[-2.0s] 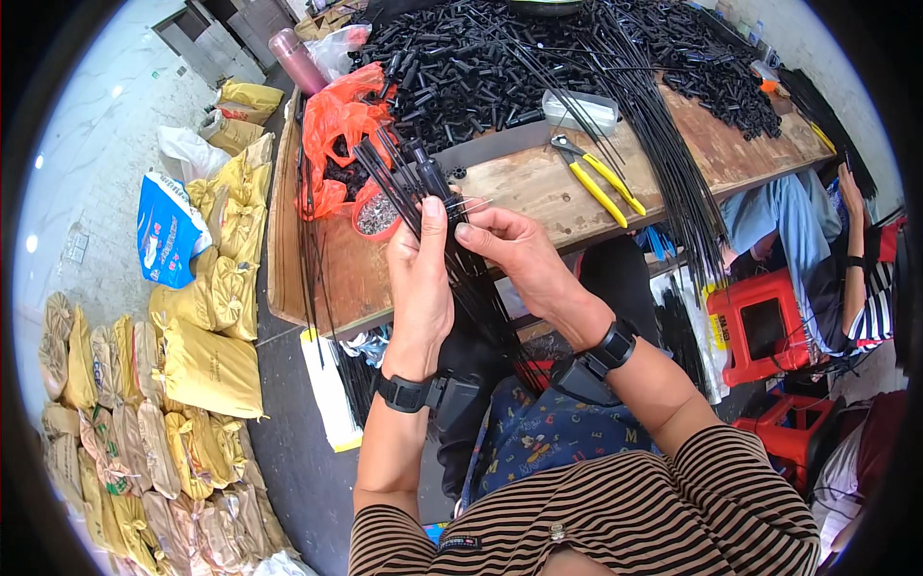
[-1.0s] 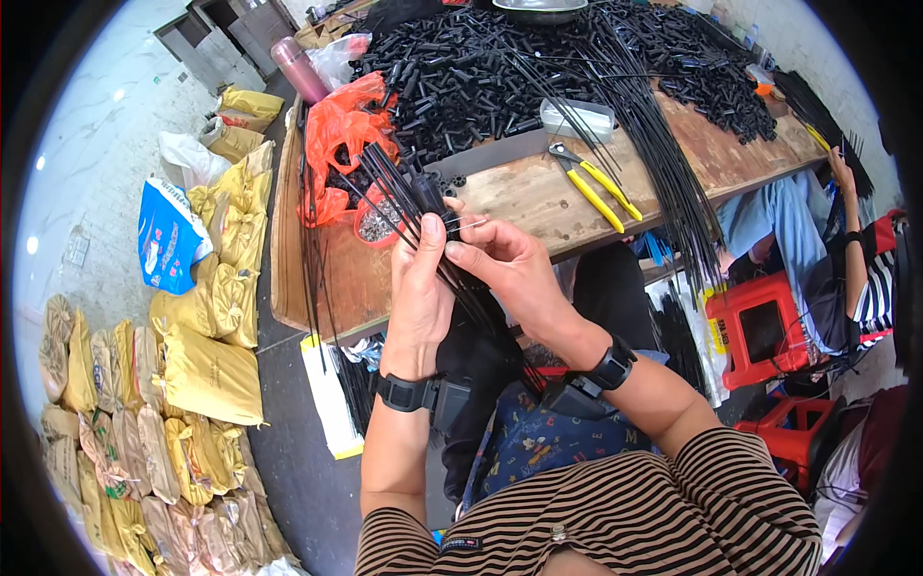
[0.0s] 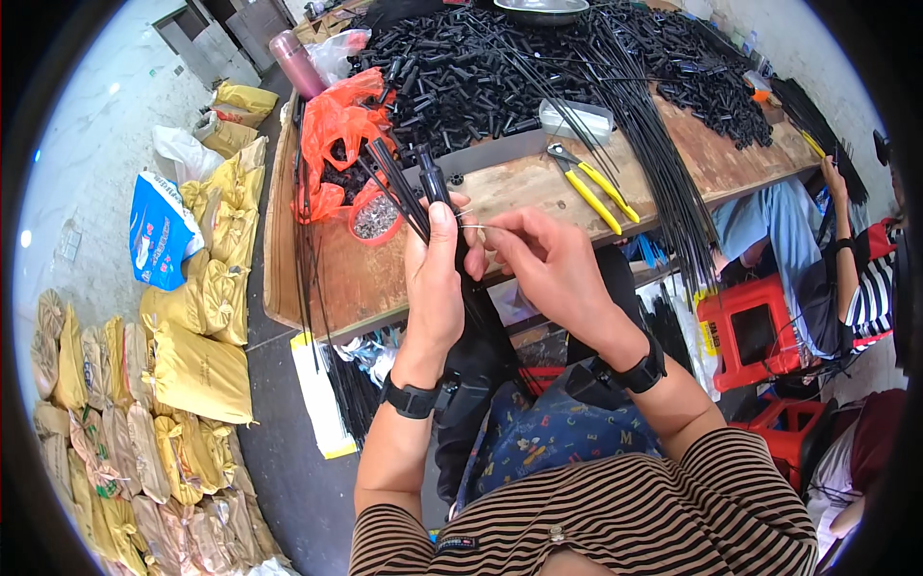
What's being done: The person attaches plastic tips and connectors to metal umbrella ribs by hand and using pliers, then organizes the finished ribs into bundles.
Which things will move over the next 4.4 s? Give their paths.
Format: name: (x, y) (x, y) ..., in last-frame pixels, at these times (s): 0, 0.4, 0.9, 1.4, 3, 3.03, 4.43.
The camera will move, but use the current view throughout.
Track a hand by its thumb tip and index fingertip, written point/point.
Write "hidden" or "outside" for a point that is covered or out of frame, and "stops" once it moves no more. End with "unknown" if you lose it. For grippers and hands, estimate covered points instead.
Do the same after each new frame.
yellow-handled pliers: (586, 180) (586, 180) (576, 178) (544, 236) (539, 232) (540, 238) (537, 267)
right hand: (491, 237)/(486, 237) (510, 223)/(509, 215) (580, 190)/(585, 178) (540, 260)/(530, 246) (560, 234)/(549, 184) (559, 244)/(547, 214) (550, 258)/(536, 299)

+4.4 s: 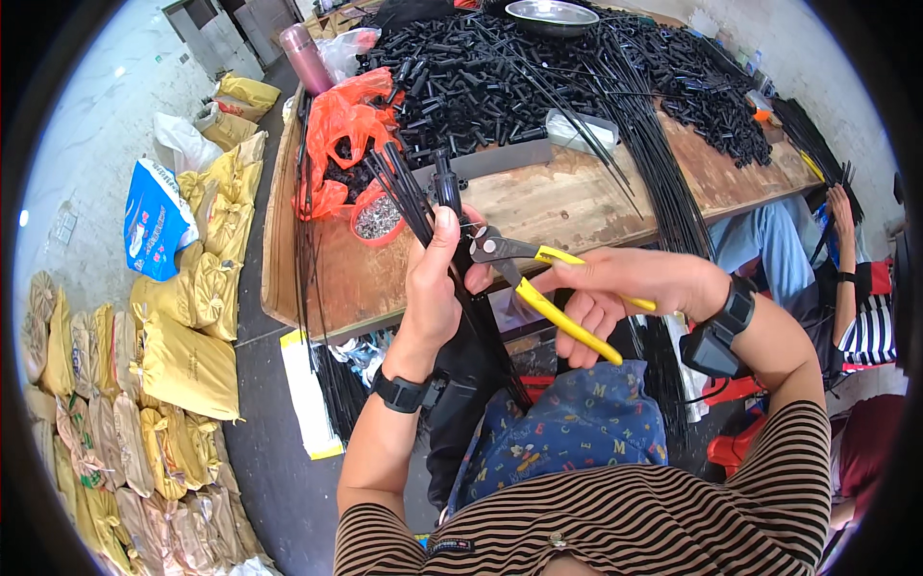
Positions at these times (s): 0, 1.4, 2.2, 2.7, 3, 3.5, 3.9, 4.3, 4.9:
yellow-handled pliers: (541, 276) (550, 260) (554, 250) (544, 232) (536, 276) (531, 253) (529, 235) (525, 267) (525, 271)
left hand: (439, 208)/(478, 217) (459, 213)/(483, 219) (469, 213)/(488, 213) (438, 206)/(474, 208) (431, 193)/(470, 223) (418, 197)/(463, 222) (425, 195)/(462, 216) stops
right hand: (556, 268)/(538, 308) (562, 272)/(543, 268) (563, 268)/(545, 258) (581, 269)/(568, 205) (555, 301)/(551, 322) (571, 281)/(554, 245) (571, 261)/(563, 203) (555, 326)/(529, 285) (553, 266)/(525, 310)

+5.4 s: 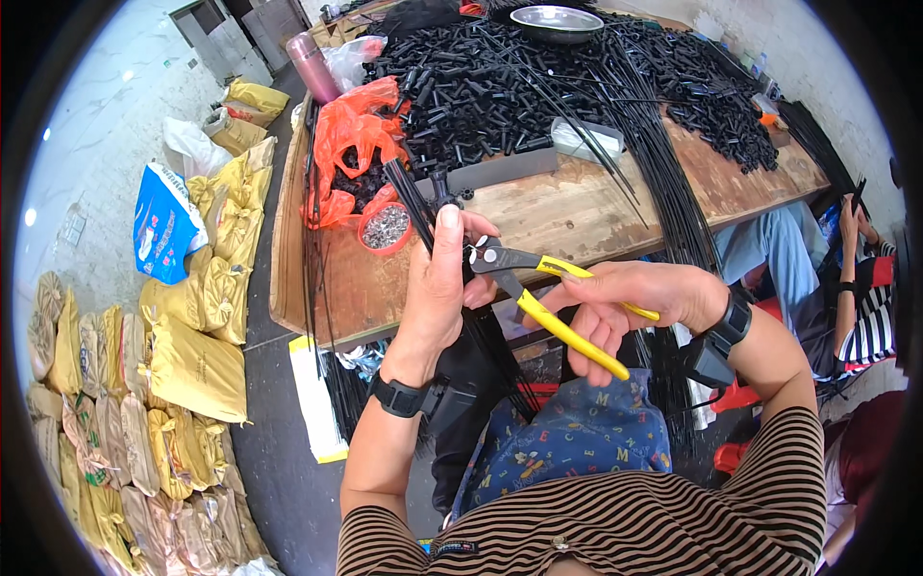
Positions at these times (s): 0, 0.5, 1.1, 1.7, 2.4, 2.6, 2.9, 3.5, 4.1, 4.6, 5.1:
bundle of black umbrella ribs with runner and wire: (464, 294) (452, 301) (390, 328) (389, 329) (401, 318) (408, 315) (428, 306) (447, 291) (463, 289) (470, 285) (470, 288)
yellow-handled pliers: (542, 285) (522, 293) (395, 200) (383, 188) (409, 179) (415, 185) (445, 174) (452, 218) (497, 176) (509, 174) (513, 181)
left hand: (445, 207)/(490, 235) (432, 218)/(469, 242) (339, 263)/(372, 281) (343, 265)/(377, 282) (359, 249)/(391, 268) (364, 243)/(401, 256) (388, 224)/(431, 236) (412, 210)/(448, 227) (431, 197)/(471, 214) (442, 194)/(479, 213) (447, 195)/(480, 215)
right hand: (566, 276)/(532, 325) (537, 293)/(515, 342) (422, 218)/(416, 203) (405, 216)/(410, 199) (400, 206)/(398, 204) (405, 222)/(402, 218) (435, 225)/(438, 207) (464, 227)/(467, 199) (474, 222)/(470, 204) (480, 222)/(479, 210) (481, 227)/(482, 210)

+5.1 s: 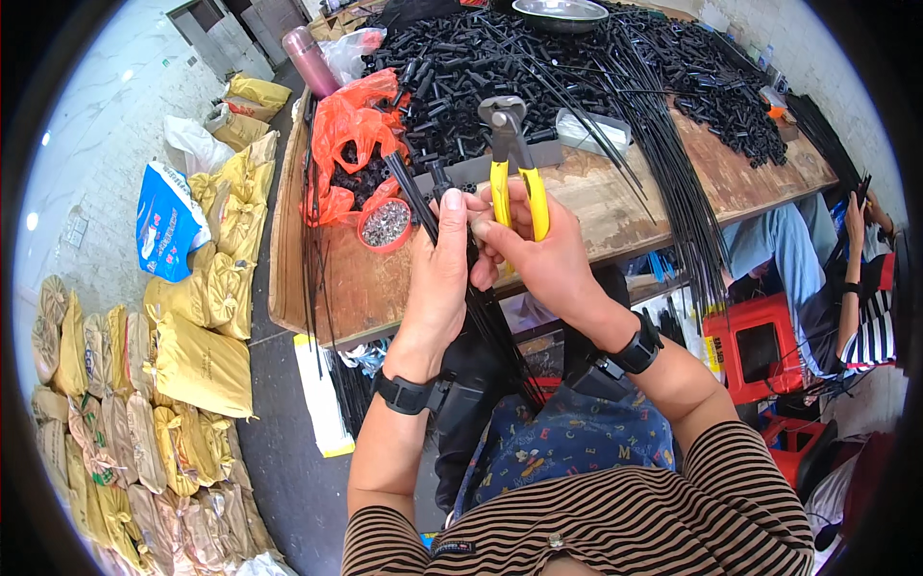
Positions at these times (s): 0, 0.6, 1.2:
yellow-handled pliers: (515, 176) (539, 258) (536, 242)
right hand: (481, 224)/(483, 206) (546, 267)/(559, 293) (540, 259)/(549, 270)

